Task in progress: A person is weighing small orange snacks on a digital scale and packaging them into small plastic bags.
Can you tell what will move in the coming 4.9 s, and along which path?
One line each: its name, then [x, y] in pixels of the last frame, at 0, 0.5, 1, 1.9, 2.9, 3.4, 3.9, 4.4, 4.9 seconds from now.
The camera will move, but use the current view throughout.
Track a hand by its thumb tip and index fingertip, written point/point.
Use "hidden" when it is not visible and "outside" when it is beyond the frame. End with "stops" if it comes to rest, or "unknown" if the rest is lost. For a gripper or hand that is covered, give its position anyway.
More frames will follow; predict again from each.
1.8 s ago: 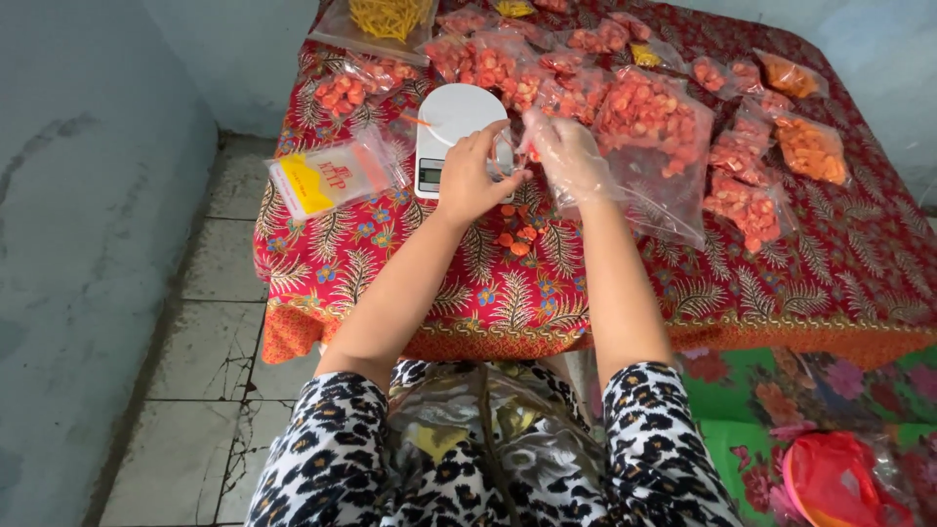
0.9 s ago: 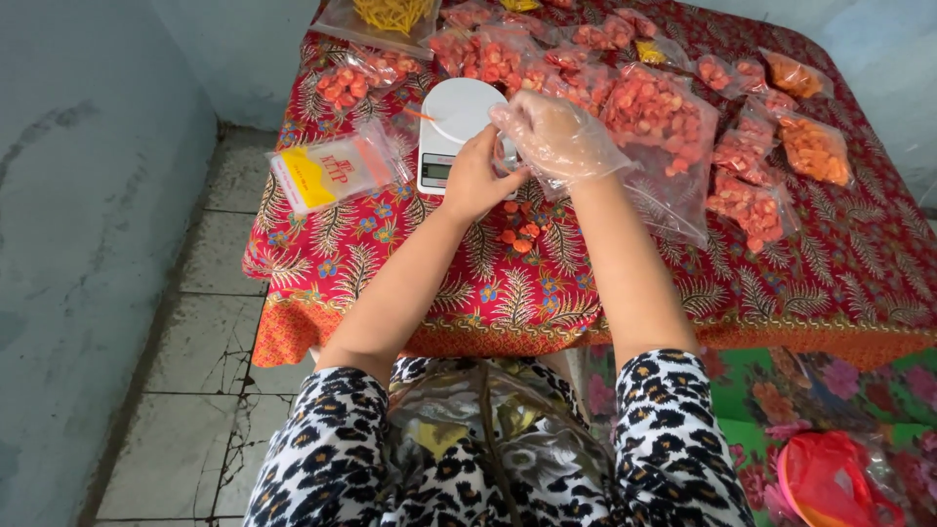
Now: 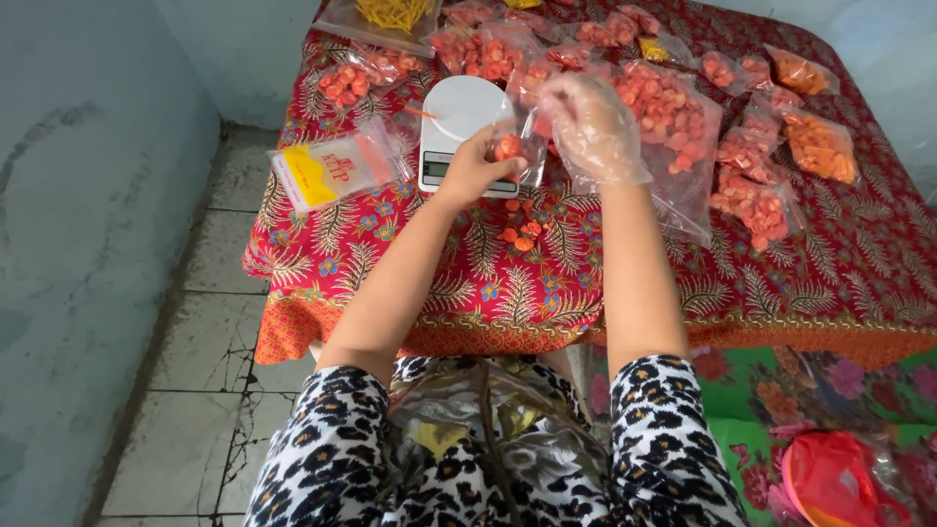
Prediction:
small clear zip bag with red seal: [521, 135] [526, 109] [524, 116] [513, 121] [500, 129] [501, 135] [517, 128] [513, 129] [492, 129]
left hand: [520, 167]/[516, 124] [506, 142]/[501, 135] [497, 138]/[502, 127] [501, 141]/[507, 126] [502, 140]/[500, 120] [499, 147]/[502, 132] [510, 153]/[499, 125] [516, 158]/[511, 133] [501, 148]/[496, 122]
right hand: [545, 99]/[547, 98] [554, 95]/[577, 58] [521, 130]/[533, 124] [522, 133]/[524, 128] [514, 136]/[521, 129] [519, 136]/[523, 135] [517, 132]/[528, 126] [526, 129]/[531, 121] [541, 128]/[541, 116]

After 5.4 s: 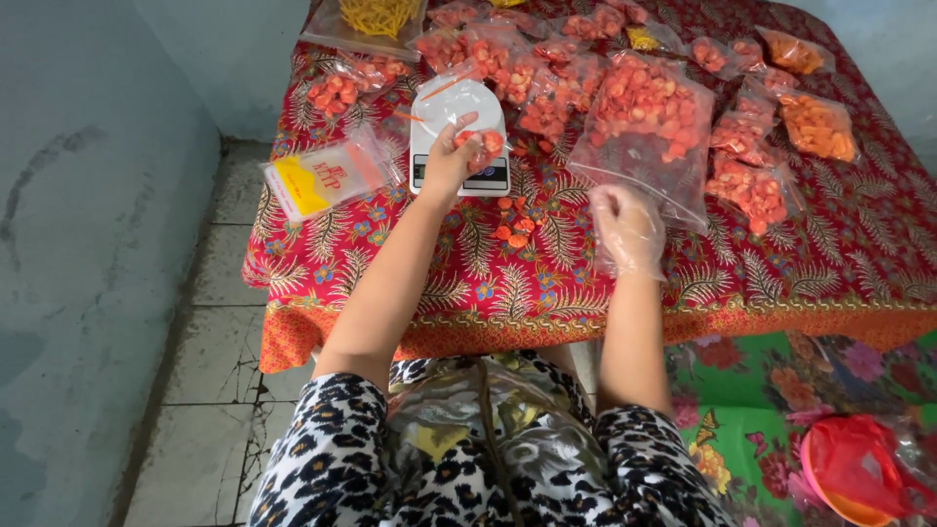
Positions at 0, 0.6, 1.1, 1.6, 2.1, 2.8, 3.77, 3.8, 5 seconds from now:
left hand: [476, 136]/[473, 116] [476, 142]/[479, 123] [476, 143]/[479, 126] [479, 144]/[481, 129] [477, 146]/[481, 130] [478, 147]/[481, 132] [479, 150]/[483, 133] stops
right hand: [593, 195]/[596, 193] [603, 155]/[623, 121] [601, 148]/[602, 137] [588, 150]/[600, 141] [592, 144]/[592, 129] [597, 157]/[596, 138] [597, 151]/[606, 142] [597, 151]/[607, 145] [612, 149]/[622, 162]

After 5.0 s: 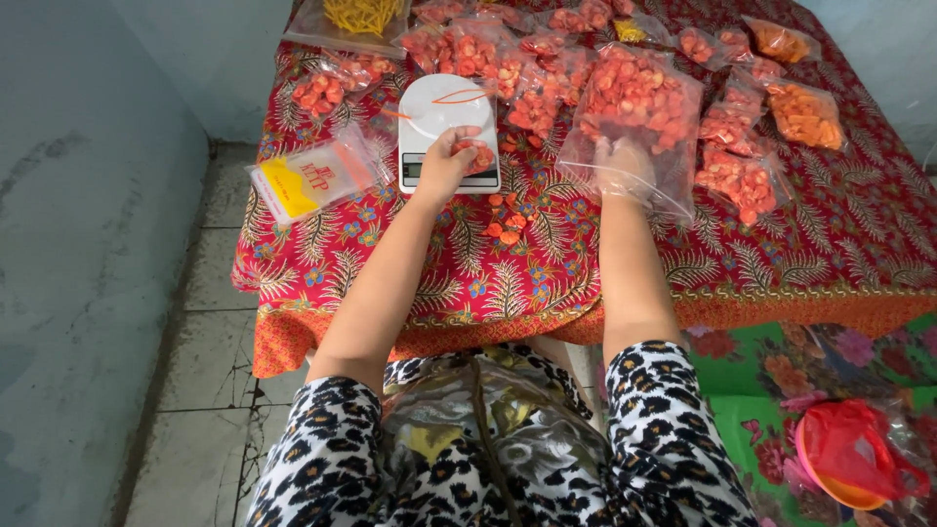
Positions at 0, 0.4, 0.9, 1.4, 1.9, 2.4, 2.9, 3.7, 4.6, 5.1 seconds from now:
small clear zip bag with red seal: [468, 132] [471, 132] [475, 135] [490, 141] [515, 153] [511, 156] [512, 155] [505, 147] [476, 125] [478, 125]
handful of orange snacks: hidden hidden [613, 181] [606, 200] [577, 126] [525, 117] [516, 130] [506, 145] hidden hidden
left hand: [473, 149]/[478, 132] [474, 151]/[479, 133] [478, 155]/[484, 137] [491, 160]/[500, 139] [498, 177]/[514, 152] [500, 180]/[517, 153] [502, 180]/[518, 155] [502, 161]/[509, 159] [495, 149]/[486, 115] [496, 147]/[492, 117]
right hand: [602, 142]/[613, 155] [586, 141]/[601, 155] [600, 155]/[615, 161] [602, 167]/[602, 171] [567, 83]/[575, 83] [517, 81]/[519, 72] [520, 58]/[523, 84] [519, 82]/[520, 79] [584, 190]/[596, 175] [588, 144]/[599, 142]

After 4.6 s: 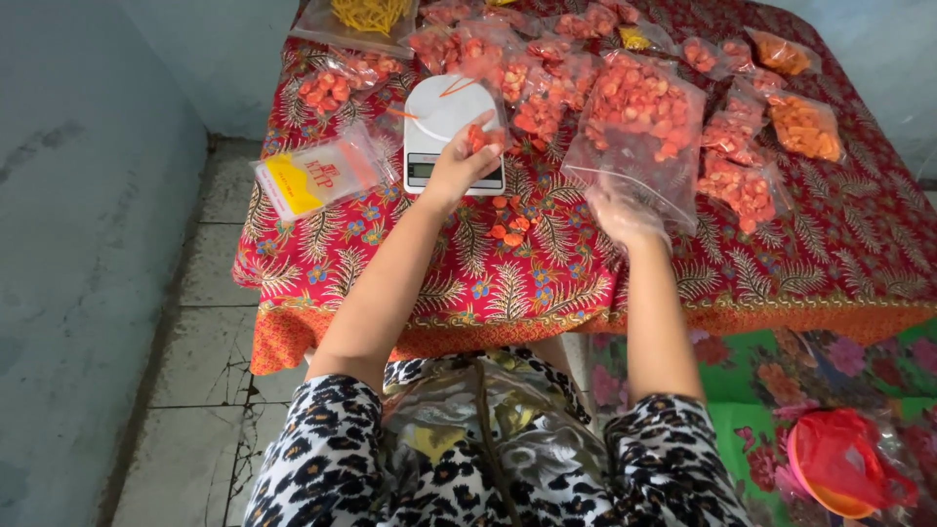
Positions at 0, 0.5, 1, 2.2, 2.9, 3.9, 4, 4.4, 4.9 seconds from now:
small clear zip bag with red seal: [479, 123] [481, 122] [482, 122] [486, 126] [519, 145] [522, 146] [522, 145] [517, 149] [487, 124]
handful of orange snacks: hidden hidden hidden hidden [583, 129] [545, 115] [542, 120] hidden hidden
left hand: [497, 147]/[489, 113] [498, 145]/[495, 115] [497, 145]/[494, 118] [497, 151]/[498, 127] [513, 182]/[514, 175] [509, 182]/[513, 162] [509, 184]/[521, 166] [514, 189]/[527, 157] [505, 144]/[502, 129]
right hand: [586, 190]/[598, 176] [589, 144]/[600, 143] [590, 156]/[604, 145] [591, 158]/[598, 155] [578, 126]/[590, 121] [555, 118]/[557, 110] [550, 121]/[550, 113] [533, 115]/[523, 107] [573, 201]/[584, 203]

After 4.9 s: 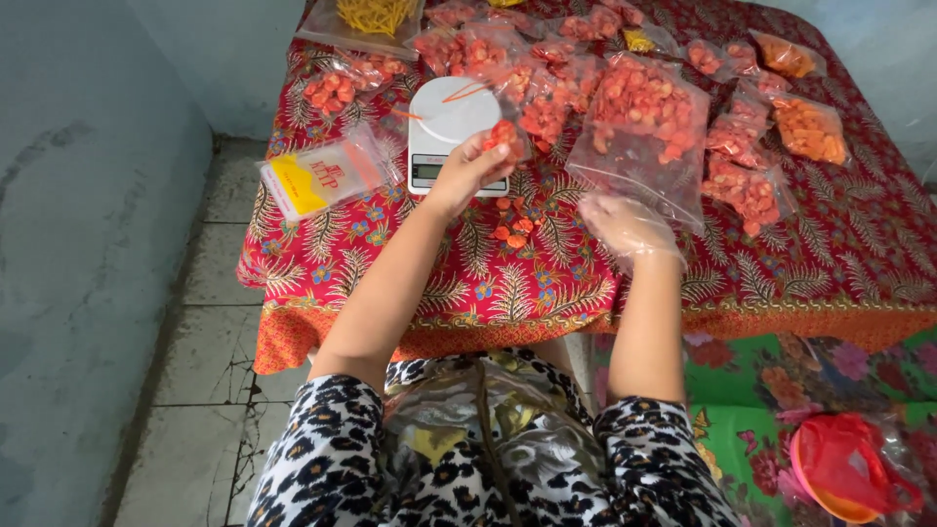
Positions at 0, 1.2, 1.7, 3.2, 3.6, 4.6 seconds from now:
small clear zip bag with red seal: [490, 126] [487, 122] [483, 127] [510, 150] [511, 154] [516, 119]
left hand: [509, 146]/[506, 131] [498, 143]/[496, 122] [499, 142]/[500, 122] [514, 170]/[523, 150] [514, 171]/[520, 164] [495, 141]/[492, 129]
right hand: [577, 203]/[588, 205] [583, 147]/[591, 135] [591, 151]/[596, 144] [520, 119]/[523, 112] [505, 132]/[509, 123] [509, 128]/[517, 123]

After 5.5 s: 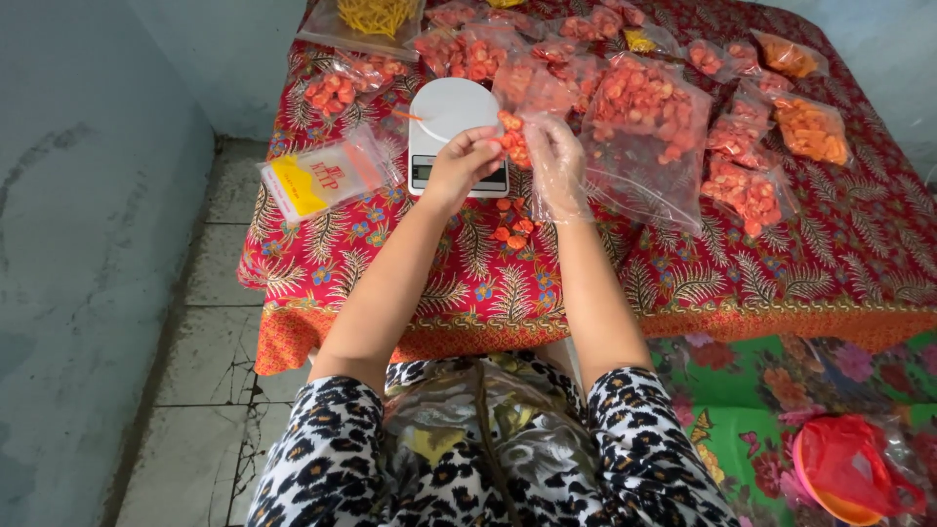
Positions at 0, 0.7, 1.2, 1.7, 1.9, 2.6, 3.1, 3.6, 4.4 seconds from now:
small clear zip bag with red seal: [520, 124] [501, 138] [508, 141] [511, 133] [513, 134] [509, 143] [504, 150] [507, 157] [501, 150]
left hand: [495, 144]/[494, 131] [498, 139]/[501, 132] [488, 138]/[493, 132] [479, 136]/[479, 134] [477, 129]/[478, 122] [486, 138]/[480, 126] stops
right hand: [523, 124]/[518, 120] [517, 124]/[515, 121] [529, 121]/[524, 120] [505, 143]/[519, 112] [507, 150]/[523, 121] [514, 149]/[522, 136] [503, 155]/[508, 141] [507, 158]/[506, 151] [510, 150]/[507, 141]

